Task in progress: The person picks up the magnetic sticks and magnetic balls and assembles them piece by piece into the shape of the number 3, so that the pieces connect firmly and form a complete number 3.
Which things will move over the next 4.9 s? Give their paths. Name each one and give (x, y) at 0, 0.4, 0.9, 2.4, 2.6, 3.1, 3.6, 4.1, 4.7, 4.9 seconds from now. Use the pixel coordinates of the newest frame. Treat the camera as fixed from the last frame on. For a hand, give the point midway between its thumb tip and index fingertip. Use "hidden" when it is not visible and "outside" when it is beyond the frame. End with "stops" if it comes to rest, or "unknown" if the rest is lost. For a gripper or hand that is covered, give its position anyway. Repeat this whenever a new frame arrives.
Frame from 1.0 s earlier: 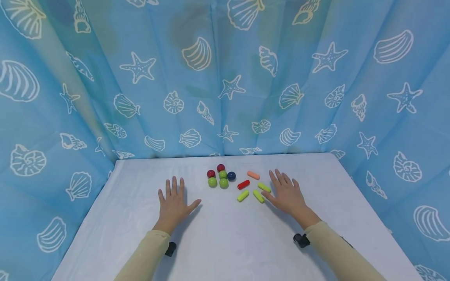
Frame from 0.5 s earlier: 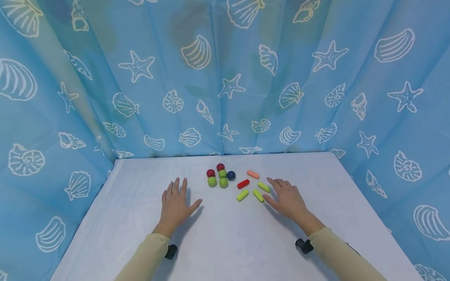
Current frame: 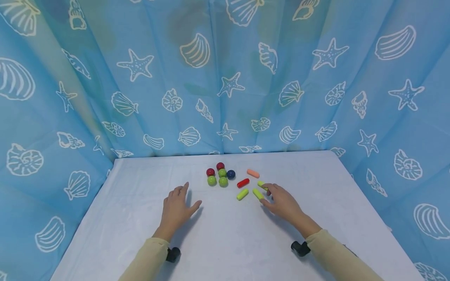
yellow-green magnetic stick: (243, 194) (243, 194) (243, 194) (242, 196) (241, 197) (241, 202) (238, 210) (235, 215) (230, 220) (229, 221)
left hand: (199, 191) (204, 195) (209, 201) (213, 204) (213, 204) (216, 207) (220, 210) (224, 213) (227, 215) (227, 216)
right hand: (264, 192) (256, 196) (252, 195) (248, 193) (248, 195) (247, 200) (246, 208) (243, 214) (239, 218) (238, 218)

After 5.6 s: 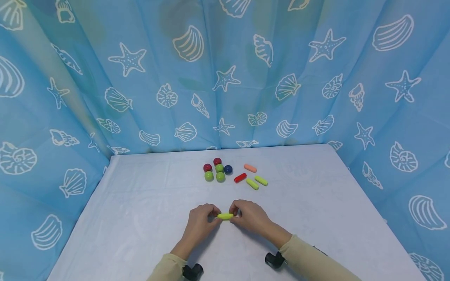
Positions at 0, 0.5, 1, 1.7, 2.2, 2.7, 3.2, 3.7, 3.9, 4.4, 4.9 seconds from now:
green magnetic ball: (220, 177) (220, 177) (220, 177) (220, 177) (220, 177) (221, 177) (220, 178) (222, 179) (224, 181) (228, 185) (231, 189)
right hand: (234, 214) (234, 206) (235, 191) (231, 179) (227, 176) (224, 175) (223, 176) (225, 178) (226, 179) (230, 183) (234, 187)

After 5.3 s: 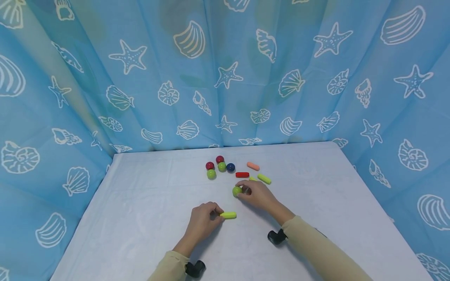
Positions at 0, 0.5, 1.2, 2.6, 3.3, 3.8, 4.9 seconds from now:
green magnetic ball: (237, 191) (240, 195) (242, 201) (240, 211) stops
left hand: (227, 212) (227, 213) (227, 213) (227, 211) (226, 210) (220, 208) (215, 195)
right hand: (239, 189) (243, 194) (244, 199) (243, 208) stops

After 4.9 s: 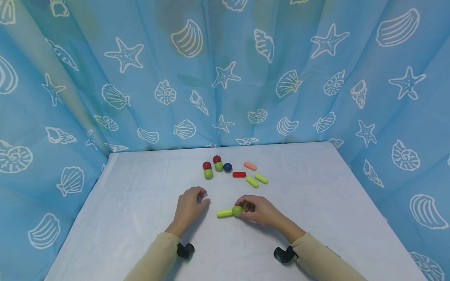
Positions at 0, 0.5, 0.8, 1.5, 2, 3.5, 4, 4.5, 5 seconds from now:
left hand: (212, 195) (211, 188) (210, 185) (208, 179) (209, 174) (213, 173) (213, 175) (213, 177) (213, 179)

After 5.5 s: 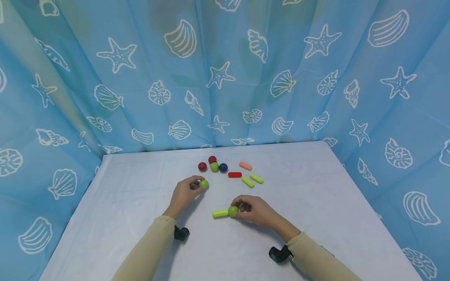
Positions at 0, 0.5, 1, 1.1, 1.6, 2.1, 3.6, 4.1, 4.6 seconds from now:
green magnetic ball: (204, 184) (204, 188) (204, 191) (204, 192) (205, 196) (205, 201) (206, 209) stops
left hand: (209, 182) (209, 185) (209, 188) (209, 189) (210, 193) (210, 197) (211, 205) stops

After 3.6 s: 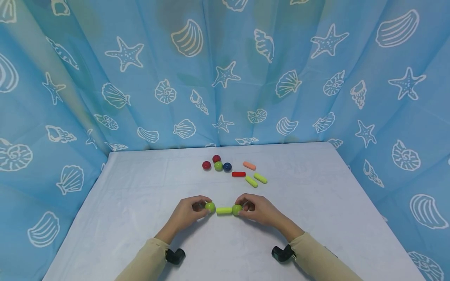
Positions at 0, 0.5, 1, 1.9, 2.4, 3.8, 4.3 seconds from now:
left hand: (215, 204) (215, 205) (215, 205) (215, 206) (216, 205) (237, 203) (238, 204)

